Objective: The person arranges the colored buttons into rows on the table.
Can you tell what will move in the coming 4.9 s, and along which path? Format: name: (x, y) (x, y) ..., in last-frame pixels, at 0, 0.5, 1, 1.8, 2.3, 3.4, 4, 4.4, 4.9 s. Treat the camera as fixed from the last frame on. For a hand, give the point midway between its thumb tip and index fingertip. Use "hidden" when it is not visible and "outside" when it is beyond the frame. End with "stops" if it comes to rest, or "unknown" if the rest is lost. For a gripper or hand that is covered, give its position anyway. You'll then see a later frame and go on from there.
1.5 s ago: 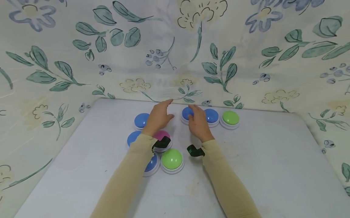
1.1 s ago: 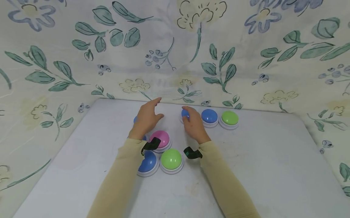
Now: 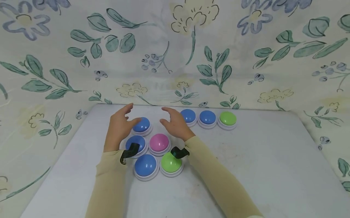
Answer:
blue button with white base: (142, 126) (142, 126) (142, 126) (141, 126) (141, 125) (143, 122) (146, 121) (148, 120) (152, 119)
left hand: (128, 111) (124, 114) (122, 117) (127, 124) (128, 126) (130, 123) (133, 122) (136, 122) (139, 120)
right hand: (153, 113) (144, 115) (140, 118) (139, 124) (140, 124) (141, 121) (144, 120) (146, 119) (149, 118)

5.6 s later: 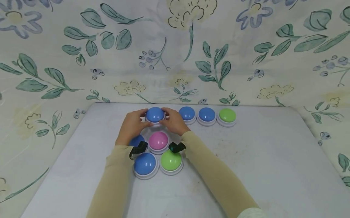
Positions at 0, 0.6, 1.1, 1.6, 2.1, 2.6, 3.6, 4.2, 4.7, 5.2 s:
blue button with white base: (155, 116) (158, 114) (161, 114) (162, 114) (163, 114) (165, 115) stops
left hand: (142, 116) (146, 115) (148, 115) (150, 116) (152, 116) (153, 117) (154, 117) (154, 114) (148, 122) (145, 133)
right hand: (153, 114) (156, 113) (158, 113) (158, 114) (158, 115) (157, 115) (158, 116) (164, 121) (172, 127) (176, 135)

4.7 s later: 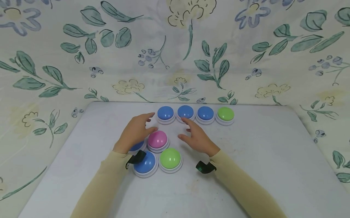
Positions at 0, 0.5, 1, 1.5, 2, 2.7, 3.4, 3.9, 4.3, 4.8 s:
green button with white base: (171, 159) (171, 159) (171, 159) (171, 159) (170, 159) (170, 159) (176, 152) (187, 150) (197, 148) (207, 144)
left hand: (147, 121) (144, 131) (147, 144) (152, 154) (154, 158) (156, 160) (161, 154) (172, 151) (181, 148) (190, 144)
right hand: (171, 126) (175, 134) (174, 142) (172, 147) (167, 156) (168, 157) (172, 151) (184, 150) (193, 148) (201, 144)

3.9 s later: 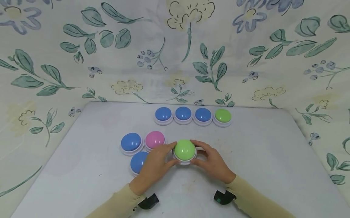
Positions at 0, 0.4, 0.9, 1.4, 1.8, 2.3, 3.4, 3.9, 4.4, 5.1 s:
green button with white base: (185, 151) (194, 149) (204, 145) (210, 142) (214, 140) (219, 137) (226, 134) stops
left hand: (170, 152) (178, 148) (187, 145) (194, 141) (197, 139) (203, 136) (211, 133) stops
right hand: (181, 150) (190, 148) (199, 145) (205, 142) (208, 140) (214, 138) (221, 135) stops

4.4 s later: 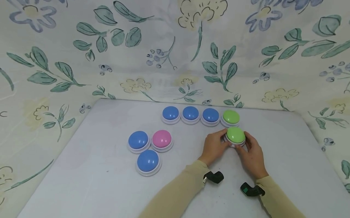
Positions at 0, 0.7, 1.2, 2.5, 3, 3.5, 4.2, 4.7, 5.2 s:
left hand: (220, 135) (220, 135) (220, 134) (195, 126) (174, 128) (157, 127) (150, 134) (148, 138) (149, 139)
right hand: (231, 137) (231, 137) (231, 138) (216, 134) (195, 134) (182, 134) (166, 136) (160, 138) (158, 139)

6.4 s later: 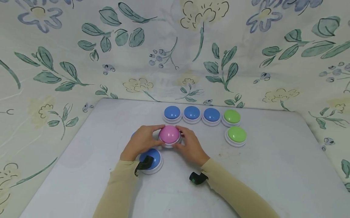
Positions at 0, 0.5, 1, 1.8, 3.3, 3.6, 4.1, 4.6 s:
pink button with white base: (170, 135) (175, 133) (182, 132) (194, 131) (210, 130) (212, 129) (213, 131) (213, 132)
left hand: (156, 135) (162, 132) (168, 133) (181, 131) (197, 130) (199, 130) stops
right hand: (166, 135) (172, 134) (178, 133) (189, 132) (203, 130) stops

